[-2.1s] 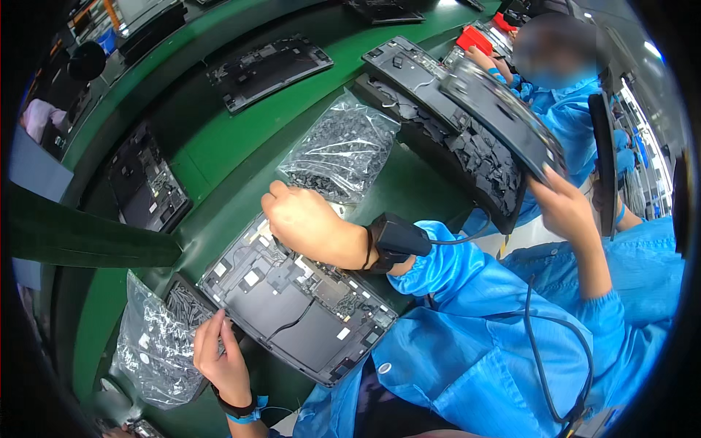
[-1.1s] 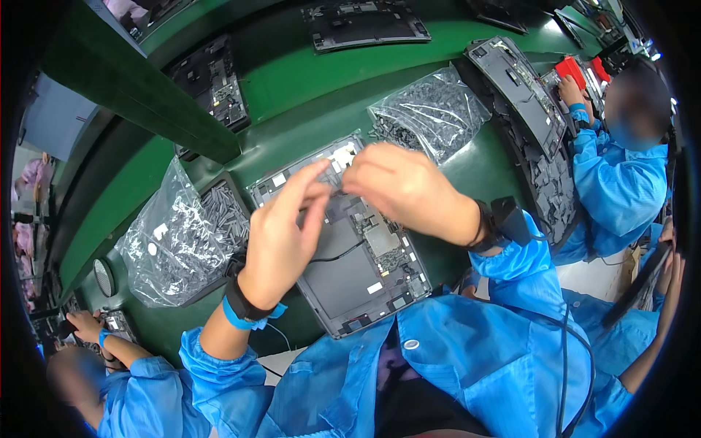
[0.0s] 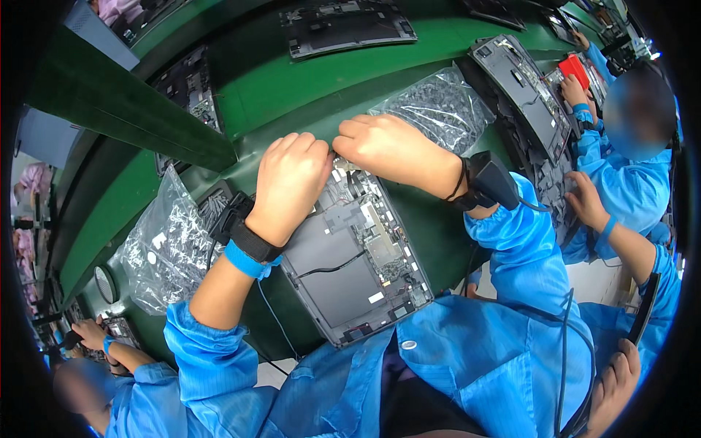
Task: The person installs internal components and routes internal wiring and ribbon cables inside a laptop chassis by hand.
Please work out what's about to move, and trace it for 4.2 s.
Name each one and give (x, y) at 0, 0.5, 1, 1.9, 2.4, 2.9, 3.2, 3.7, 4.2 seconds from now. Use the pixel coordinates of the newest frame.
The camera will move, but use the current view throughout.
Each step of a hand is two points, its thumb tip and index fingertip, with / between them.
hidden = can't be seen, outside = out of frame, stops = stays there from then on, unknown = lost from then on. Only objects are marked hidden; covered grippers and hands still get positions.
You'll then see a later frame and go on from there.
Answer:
flat gray cover plate: (342, 215) (348, 215) (354, 197) (346, 181) (353, 179) (343, 159) stops
left hand: (323, 160)/(319, 157) (333, 231)/(329, 205) (322, 211)/(337, 184) (318, 160)/(321, 151) (334, 158)/(332, 147) (316, 157)/(319, 145) (320, 162)/(322, 150) (314, 164)/(325, 148) (308, 170)/(330, 146)
right hand: (352, 156)/(352, 150) (371, 164)/(367, 154) (369, 203)/(361, 195) (365, 193)/(352, 180) (381, 201)/(366, 188) (364, 190)/(354, 173) (366, 191)/(351, 174) (364, 190)/(349, 168) (362, 198)/(346, 173)

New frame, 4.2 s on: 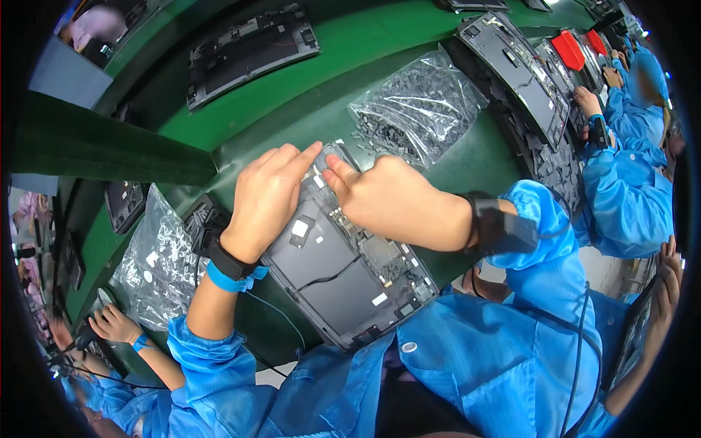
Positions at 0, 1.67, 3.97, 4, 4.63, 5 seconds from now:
laptop chassis with dark interior: (473, 4) (349, 19) (284, 63) stops
flat gray cover plate: (332, 159) (350, 163) (350, 163) (350, 163) (342, 158) (360, 204)
left hand: (300, 173)/(320, 146) (164, 121)/(166, 114) (431, 49)/(381, 3) (427, 55)/(375, 10) (335, 191)/(336, 161) (355, 244)/(357, 216)
right hand: (358, 198)/(340, 173) (384, 9)/(379, 3) (461, 118)/(453, 103) (444, 125)/(435, 114) (393, 181)/(397, 177) (384, 167)/(386, 164)

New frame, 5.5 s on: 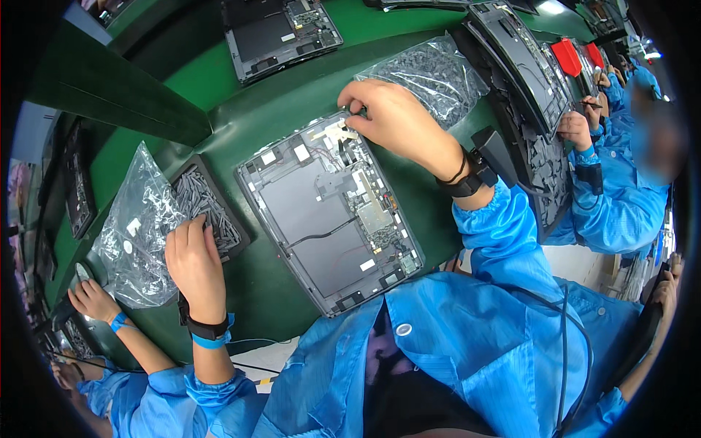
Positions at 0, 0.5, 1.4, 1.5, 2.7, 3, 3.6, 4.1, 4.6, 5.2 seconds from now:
small gray strip: hidden hidden (296, 200) (294, 199) (309, 121) (314, 124) (314, 124) (314, 124) (312, 123) hidden
left hand: (201, 233)/(198, 225) (198, 230)/(196, 228) (292, 216)/(286, 205) (290, 209)/(285, 200) (298, 126)/(298, 118) (303, 129)/(302, 121) (306, 131)/(304, 127) (303, 134)/(301, 130) (307, 133)/(303, 129) (326, 175)/(322, 163)
right hand: (348, 118)/(343, 108) (348, 120)/(354, 116) (303, 211)/(299, 193) (304, 205)/(300, 187) (336, 121)/(338, 112) (333, 130)/(329, 120) (330, 124)/(330, 117) (332, 125)/(334, 121) (331, 123)/(331, 118) (373, 179)/(356, 171)

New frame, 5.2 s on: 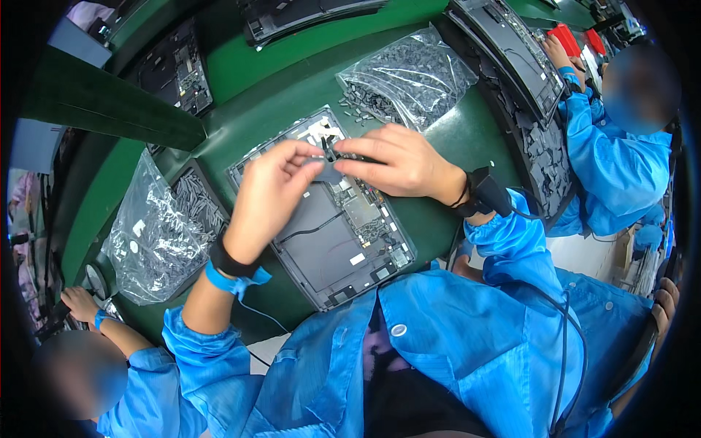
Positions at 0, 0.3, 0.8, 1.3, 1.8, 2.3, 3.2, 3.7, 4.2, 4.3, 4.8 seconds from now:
open gray laptop chassis: (323, 210) (323, 210) (323, 210) (323, 210) (323, 210) (317, 204) (293, 162) (272, 74) (247, 32) (252, 31) (224, 40)
open gray laptop chassis: (314, 15) (314, 15) (314, 15) (314, 15) (314, 15) (314, 15) (250, 30) outside outside outside (339, 96)
flat gray cover plate: (328, 172) (323, 166) (322, 125) (324, 127) (326, 126) (326, 126) (326, 126) hidden hidden hidden hidden
left hand: (319, 168)/(315, 156) (317, 145)/(322, 141) (301, 126)/(304, 115) (305, 127)/(308, 118) (264, 242)/(244, 207) (307, 269)/(279, 236) (272, 221)/(249, 186) (250, 109)/(240, 88) (227, 55)/(219, 51) (221, 54)/(212, 53) (269, 105)/(271, 90)
right hand: (365, 171)/(346, 162) (361, 172)/(342, 164) (348, 147)/(340, 136) (347, 161)/(334, 142) (375, 182)/(369, 138) (371, 213)/(373, 167) (291, 20)/(309, 12) outside outside outside (406, 153)/(401, 128)

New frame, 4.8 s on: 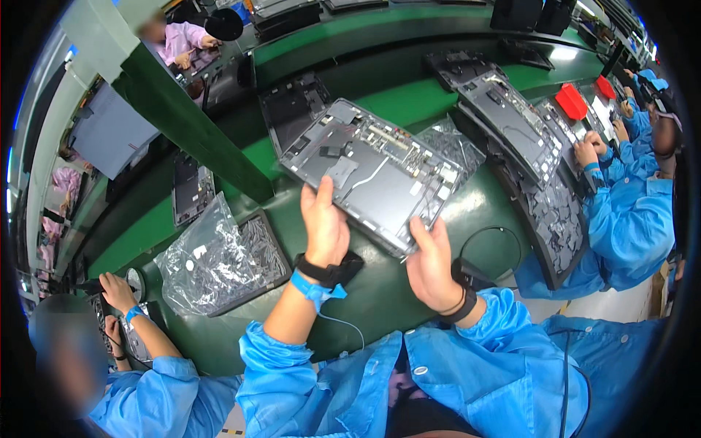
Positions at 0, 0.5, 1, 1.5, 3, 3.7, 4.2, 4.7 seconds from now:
open gray laptop chassis: (372, 173) (353, 271) stops
flat gray cover plate: (343, 113) (343, 113) (359, 209) (375, 251) stops
left hand: (324, 176)/(326, 165) (308, 265)/(310, 250) (302, 277)/(300, 257) (263, 255)/(261, 251) (324, 276)/(321, 270) (324, 278)/(318, 274) (324, 272)/(315, 269) (321, 280)/(314, 280)
right hand: (421, 216)/(419, 198) (401, 207)/(393, 192) (377, 221)/(368, 207) (392, 242)/(388, 231) (378, 190)/(379, 189) (372, 202)/(372, 195) (374, 206)/(372, 200) (361, 263)/(350, 238)

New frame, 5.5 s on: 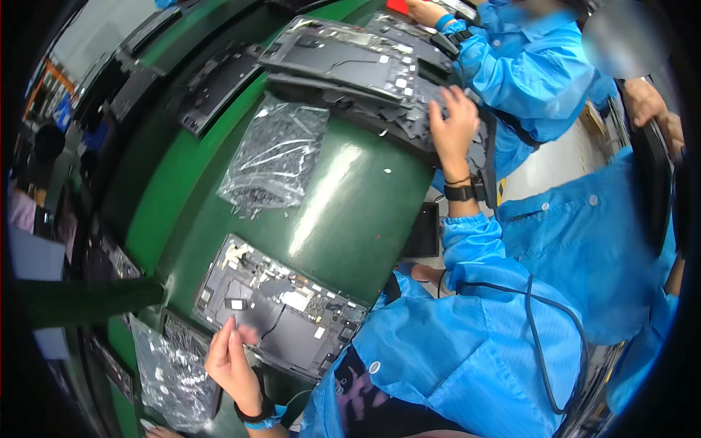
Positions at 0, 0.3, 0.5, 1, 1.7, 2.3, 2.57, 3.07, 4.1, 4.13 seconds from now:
flat gray cover plate: (276, 287) (276, 287) (276, 287) (276, 287) (276, 287) (276, 287) (276, 287) (276, 287) (266, 277) (264, 274)
small gray strip: (234, 319) (237, 284) (228, 284) (217, 259) (229, 239) (229, 238) (229, 238) (230, 237) hidden hidden
left hand: (232, 332)/(232, 319) (234, 292)/(218, 270) (225, 294)/(209, 273) (207, 266)/(209, 258) (222, 250)/(221, 242) (228, 248)/(224, 246) (228, 249)/(224, 247) (229, 248)/(225, 247) (260, 274)/(259, 267) (257, 270)/(260, 264)
right hand: (435, 103)/(442, 92) (299, 208)/(286, 201) (239, 278)/(226, 275) (228, 218)/(222, 217) (245, 235)/(245, 231) (242, 230)/(242, 226) (244, 230)/(243, 227) (244, 231)/(241, 227) (286, 280)/(284, 267) (284, 279)/(280, 266)

